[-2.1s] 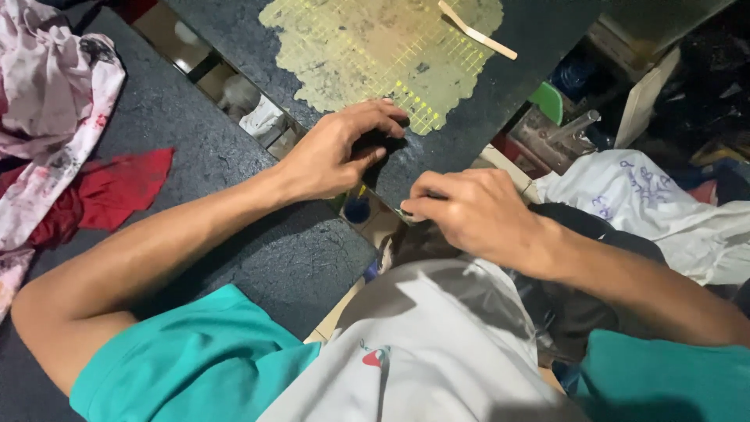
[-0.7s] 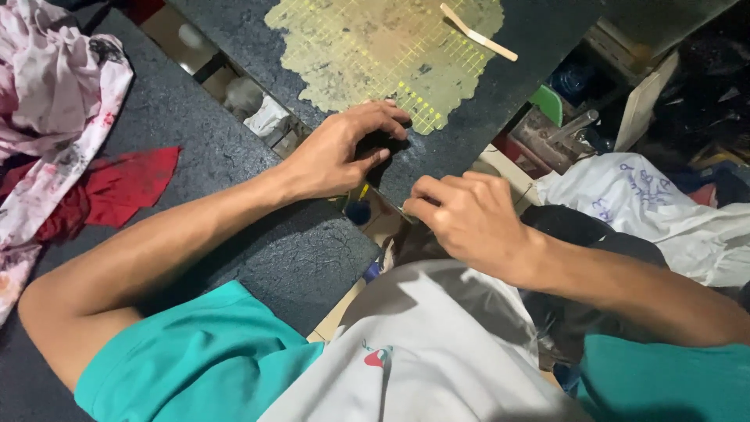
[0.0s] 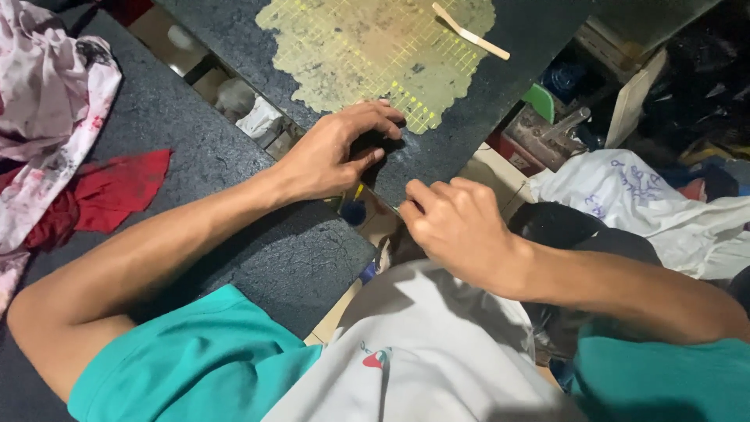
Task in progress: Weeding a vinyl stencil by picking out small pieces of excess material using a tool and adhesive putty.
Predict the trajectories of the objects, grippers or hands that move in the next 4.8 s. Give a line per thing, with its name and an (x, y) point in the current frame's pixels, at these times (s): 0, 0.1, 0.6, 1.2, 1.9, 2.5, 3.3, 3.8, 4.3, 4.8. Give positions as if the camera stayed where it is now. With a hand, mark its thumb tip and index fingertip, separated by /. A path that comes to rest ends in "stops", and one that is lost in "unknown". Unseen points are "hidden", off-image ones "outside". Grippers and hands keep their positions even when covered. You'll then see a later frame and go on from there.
left hand: (384, 152)/(401, 138) (383, 150)/(400, 136) (371, 135)/(382, 121) (365, 128)/(379, 112) (366, 131)/(380, 117) (362, 133)/(378, 120) (369, 144)/(386, 129) (364, 145)/(385, 129) (391, 189)/(396, 185) (386, 166)/(395, 160)
right hand: (419, 198)/(419, 217) (416, 202)/(420, 223) (416, 201)/(416, 205) (434, 200)/(413, 204) (441, 204)/(407, 199) (442, 220)/(425, 225) (422, 209)/(410, 195) (437, 215)/(428, 222) (412, 219)/(411, 215) (396, 215)/(401, 203)

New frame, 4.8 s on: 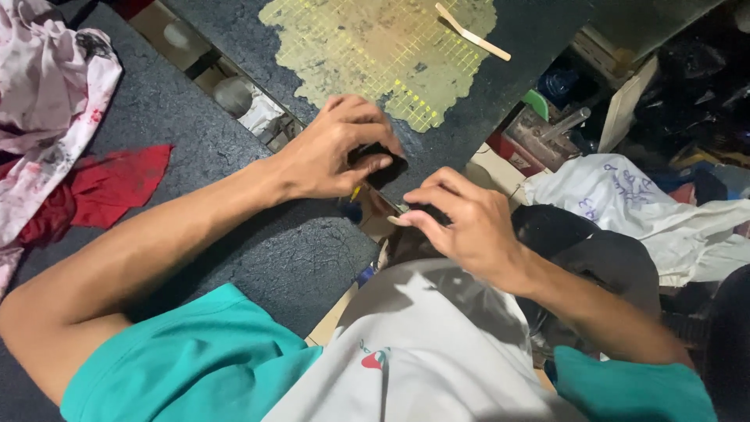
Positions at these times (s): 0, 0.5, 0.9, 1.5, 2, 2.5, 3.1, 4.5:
black putty ball: hidden hidden hidden hidden hidden (499, 151) (487, 106) (585, 30)
left hand: (391, 163)/(400, 158) (381, 143)/(388, 135) (386, 157)/(391, 150) (389, 159)/(396, 155) (385, 156)/(390, 149) (346, 101)/(358, 85) (371, 144)/(375, 131) (435, 124)/(427, 120)
right hand: (401, 212)/(406, 200) (400, 196)/(413, 203) (409, 199)/(422, 204) (415, 197)/(408, 205) (421, 197)/(428, 206) (448, 169)/(479, 146) (484, 101)/(491, 88) (566, 6)/(557, 4)

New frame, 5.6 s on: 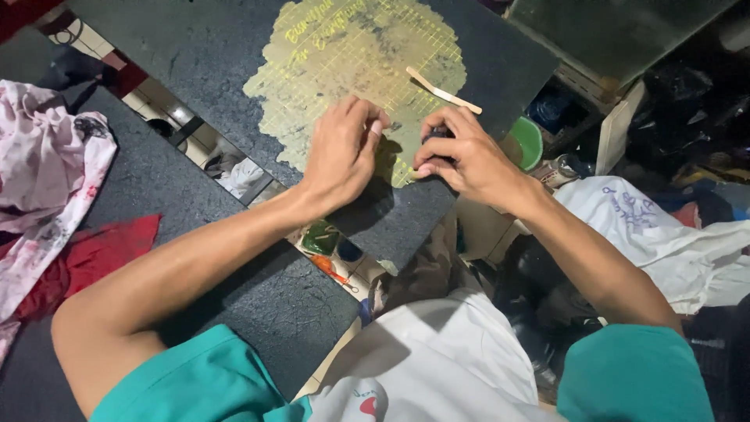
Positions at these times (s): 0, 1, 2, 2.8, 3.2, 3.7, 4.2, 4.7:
black putty ball: (439, 138) hidden hidden (395, 45) stops
left hand: (375, 127)/(383, 129) (358, 96)/(365, 102) outside outside outside stops
right hand: (416, 168)/(416, 165) (412, 179)/(408, 181) (431, 114)/(458, 113) (356, 5)/outside outside outside outside outside

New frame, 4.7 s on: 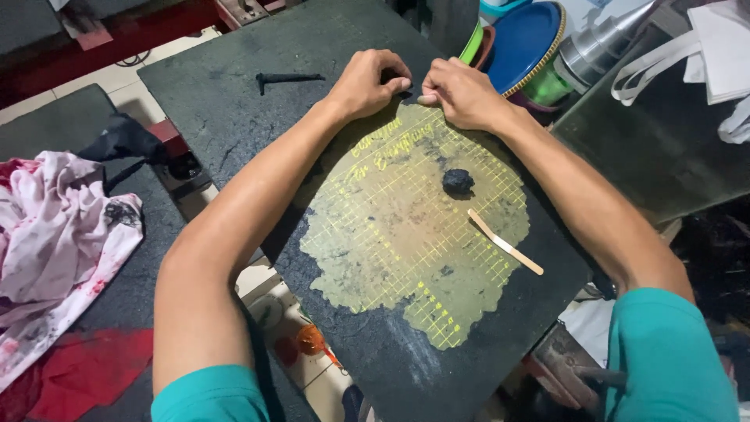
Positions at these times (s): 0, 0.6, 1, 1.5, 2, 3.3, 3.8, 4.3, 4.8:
left hand: (408, 79)/(409, 81) (409, 78)/(410, 81) (408, 78)/(410, 80) (409, 77)/(409, 80) (381, 18)/(383, 23) (453, 98)/(457, 103) (439, 68)/(442, 68) (269, 9)/(250, 2) outside
right hand: (437, 91)/(438, 99) (431, 88)/(428, 88) (428, 88)/(434, 96) (431, 90)/(428, 92) (473, 99)/(463, 96) (479, 100)/(479, 93) (478, 102)/(469, 99) (467, 103)/(465, 104) (491, 101)/(523, 131)

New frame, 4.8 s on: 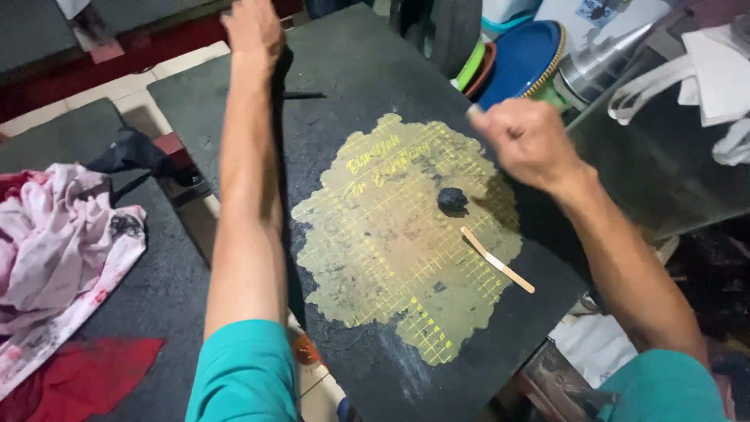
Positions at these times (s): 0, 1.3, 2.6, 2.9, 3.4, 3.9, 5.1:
left hand: (261, 14)/outside (463, 211)/(461, 199) (306, 193)/(323, 186) (301, 206)/(316, 194) (305, 211)/(318, 204) (306, 273)/(315, 260) (293, 236)/(308, 226)
right hand: (478, 119)/(509, 148) (462, 212)/(470, 199) (351, 259)/(345, 258) (352, 284)/(309, 277) (326, 273)/(312, 272) (316, 269)/(315, 274) (301, 270)/(310, 274)

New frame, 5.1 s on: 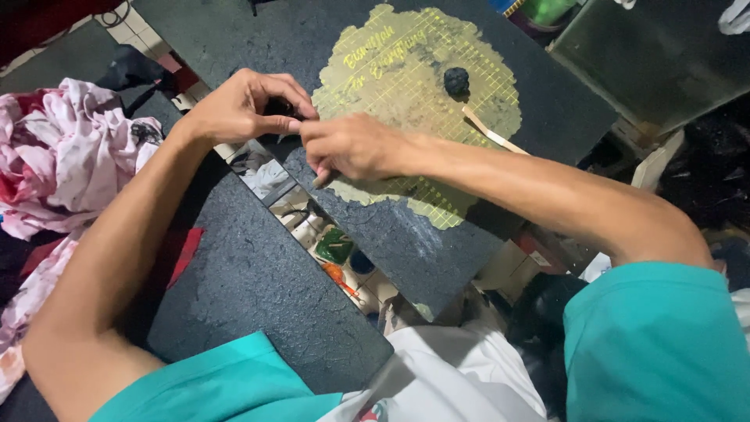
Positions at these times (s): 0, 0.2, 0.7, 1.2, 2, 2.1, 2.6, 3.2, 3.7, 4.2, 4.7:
left hand: (301, 129)/(314, 118) (301, 131)/(313, 118) (303, 130)/(316, 120) (302, 132)/(310, 124) (301, 133)/(311, 123) (303, 135)/(310, 126) (304, 139)/(308, 130) (304, 175)/(337, 148) (317, 178)/(319, 178) (310, 189)/(338, 166) (320, 184)/(312, 171)
right hand: (313, 164)/(321, 168) (318, 152)/(320, 165) (315, 172)/(320, 173) (319, 186)/(299, 167) (302, 146)/(303, 155) (317, 172)/(303, 163) (309, 173)/(317, 171) (319, 105)/(313, 93) (417, 172)/(407, 173) (361, 214)/(359, 203) (368, 222)/(368, 210)

